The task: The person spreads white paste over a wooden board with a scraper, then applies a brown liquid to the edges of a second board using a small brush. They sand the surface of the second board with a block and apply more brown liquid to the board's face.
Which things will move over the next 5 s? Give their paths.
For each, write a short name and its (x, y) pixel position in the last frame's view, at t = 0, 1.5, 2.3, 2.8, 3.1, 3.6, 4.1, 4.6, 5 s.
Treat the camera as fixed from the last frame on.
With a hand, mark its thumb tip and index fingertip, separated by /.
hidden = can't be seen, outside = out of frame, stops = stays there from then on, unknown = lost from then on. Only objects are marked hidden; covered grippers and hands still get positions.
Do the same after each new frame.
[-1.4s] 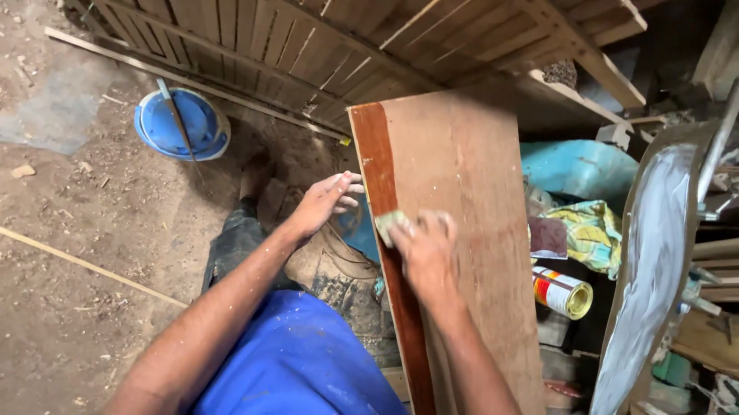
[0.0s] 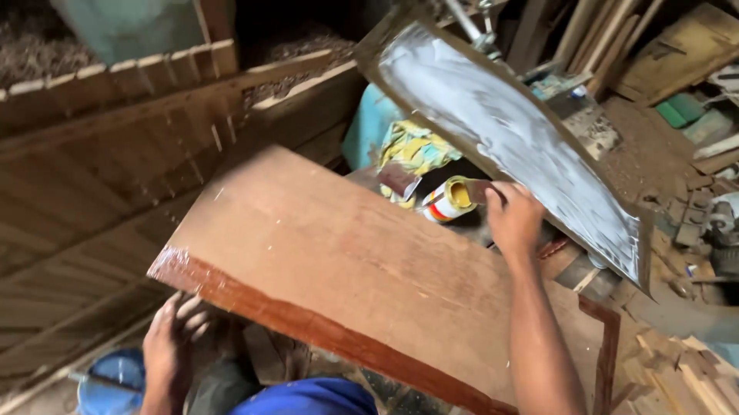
small brown flat scraper: (479, 191) (472, 200) (556, 273) (485, 268) (503, 270) (533, 293) (563, 300) (537, 285) (476, 256)
left hand: (169, 308)/(184, 295) (366, 264)/(341, 204) (407, 289)/(419, 258) (432, 300)/(443, 283) (433, 298)/(444, 281) (431, 297)/(443, 281) (421, 299)/(437, 284) (432, 295)/(442, 280) (432, 282)/(422, 277)
right hand: (489, 193)/(492, 186) (478, 194)/(477, 194) (572, 279)/(568, 275) (493, 266)/(492, 265) (507, 266)/(512, 263) (534, 289)/(543, 286) (575, 302)/(576, 297) (536, 279)/(541, 274) (480, 252)/(482, 248)

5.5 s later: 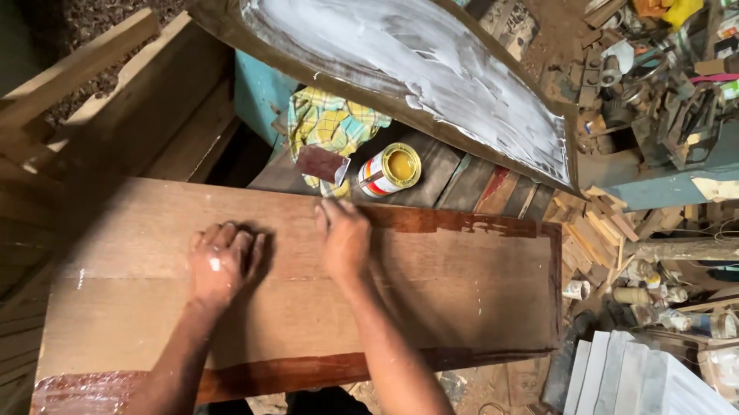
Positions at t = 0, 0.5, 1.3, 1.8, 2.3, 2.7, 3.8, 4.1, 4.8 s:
small brown flat scraper: (328, 210) (527, 234) (523, 225) (473, 208) (370, 197) (331, 174) (521, 229) (503, 226) (482, 247)
left hand: (264, 240)/(254, 243) (258, 242)/(247, 240) (264, 236)/(252, 237) (281, 226)/(270, 227) (274, 227)/(265, 225) (273, 226)/(264, 226) (264, 240)/(252, 235) (261, 242)/(246, 242) (366, 312)/(367, 302)
right hand: (324, 210)/(328, 199) (522, 237)/(526, 229) (523, 221)/(522, 213) (477, 206)/(476, 199) (372, 193)/(376, 182) (339, 180)/(339, 168) (518, 231)/(520, 226) (503, 224)/(503, 224) (489, 247)/(490, 240)

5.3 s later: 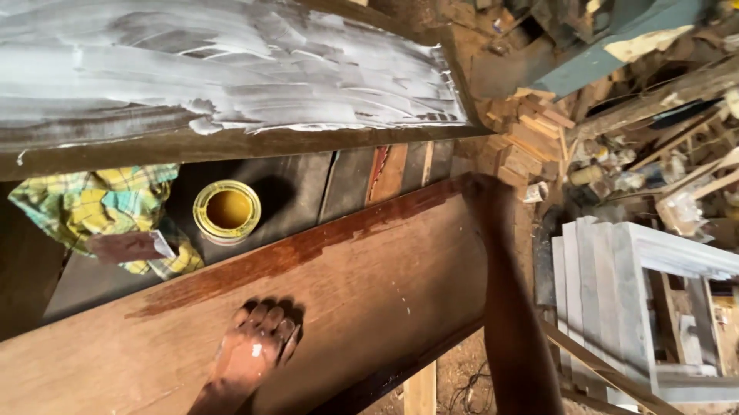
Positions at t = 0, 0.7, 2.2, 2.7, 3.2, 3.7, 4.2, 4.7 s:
small brown flat scraper: (471, 186) (300, 200) (242, 168) (264, 201) outside outside outside outside
left hand: (285, 327)/(293, 309) (290, 320)/(289, 310) (285, 322)/(283, 308) (284, 316)/(280, 302) (66, 410)/(8, 388) outside outside outside
right hand: (469, 182)/(467, 179) (305, 206)/(304, 196) (252, 163)/(255, 152) (267, 184)/(263, 182) outside outside outside outside

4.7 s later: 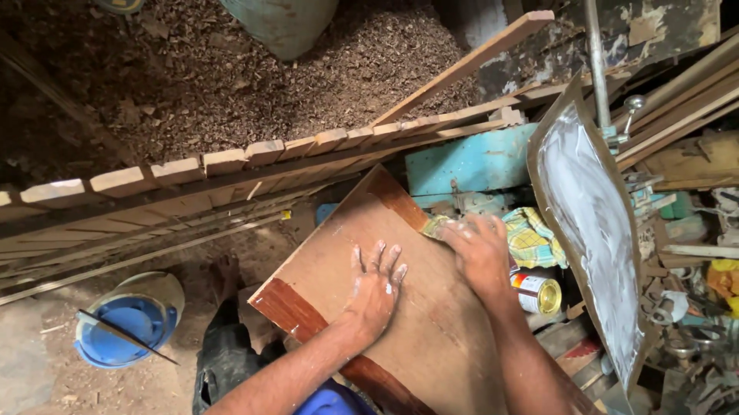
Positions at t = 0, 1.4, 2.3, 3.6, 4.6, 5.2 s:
small brown flat scraper: (438, 228) (454, 260) (490, 281) (489, 295) (542, 346) (520, 326)
left hand: (393, 287)/(400, 263) (388, 284)/(396, 259) (386, 286)/(400, 255) (388, 296)/(404, 255) (385, 293)/(399, 253) (397, 309)/(407, 258)
right hand: (455, 239)/(441, 227) (473, 275)/(461, 263) (503, 289)/(493, 280) (507, 313)/(500, 299) (553, 356)/(543, 342) (528, 341)/(524, 323)

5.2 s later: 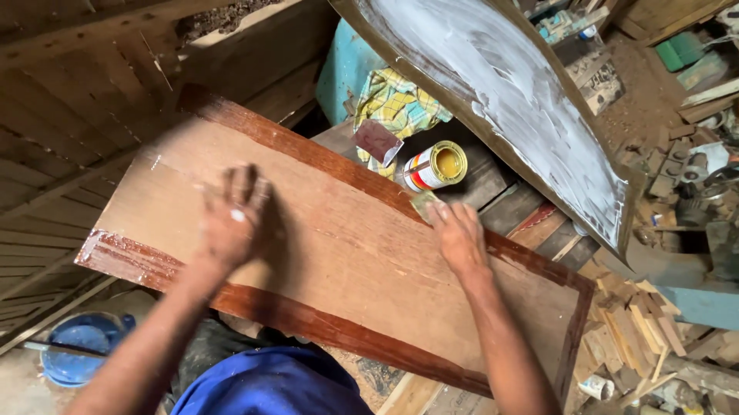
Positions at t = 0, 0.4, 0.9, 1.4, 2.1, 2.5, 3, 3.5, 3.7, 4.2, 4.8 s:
small brown flat scraper: (426, 206) (391, 189) (448, 216) (448, 212) (492, 241) (530, 261) (526, 262) (553, 268) (514, 251) (567, 283) (569, 287)
left hand: (284, 238)/(272, 181) (335, 268)/(321, 193) (335, 267)/(322, 193) (337, 266)/(321, 193) (338, 265)/(323, 193) (339, 268)/(327, 194) (336, 269)/(323, 196) (337, 268)/(326, 195) (337, 269)/(326, 199) (337, 270)/(324, 198) (376, 310)/(384, 241)
right hand: (440, 218)/(430, 201) (406, 196)/(394, 189) (465, 223)/(450, 212) (460, 221)/(449, 215) (504, 250)/(492, 243) (546, 269)/(531, 262) (521, 276)/(524, 265) (544, 265)/(543, 270) (505, 245)/(499, 254) (569, 282)/(575, 278) (566, 286)/(568, 280)

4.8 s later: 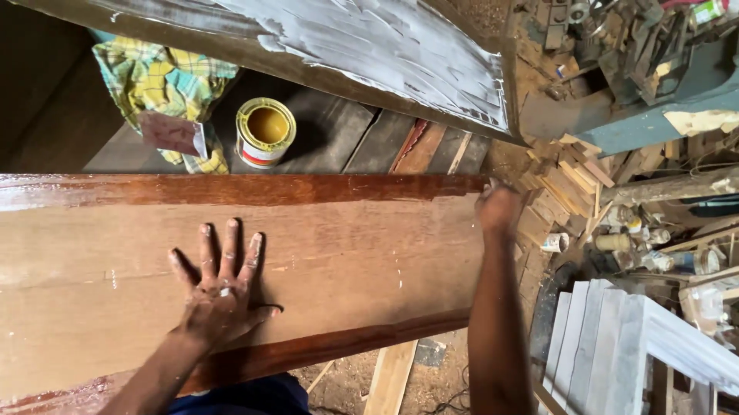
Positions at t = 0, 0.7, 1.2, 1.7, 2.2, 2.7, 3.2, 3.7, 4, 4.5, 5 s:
small brown flat scraper: (492, 188) (436, 175) (375, 161) (252, 156) (63, 153) outside outside outside outside (89, 115) (279, 77)
left hand: (279, 311)/(256, 234) (275, 298)/(262, 238) (69, 339)/(21, 294) (47, 355)/(8, 294) (37, 353)/(5, 299) (37, 348)/(7, 294) outside outside outside outside/(1, 378) outside/(19, 371)
right hand: (488, 188)/(489, 180) (440, 169)/(444, 164) (384, 157)/(382, 155) (256, 151)/(256, 145) (63, 142)/(74, 142) outside outside outside outside outside (281, 69)/(300, 51)

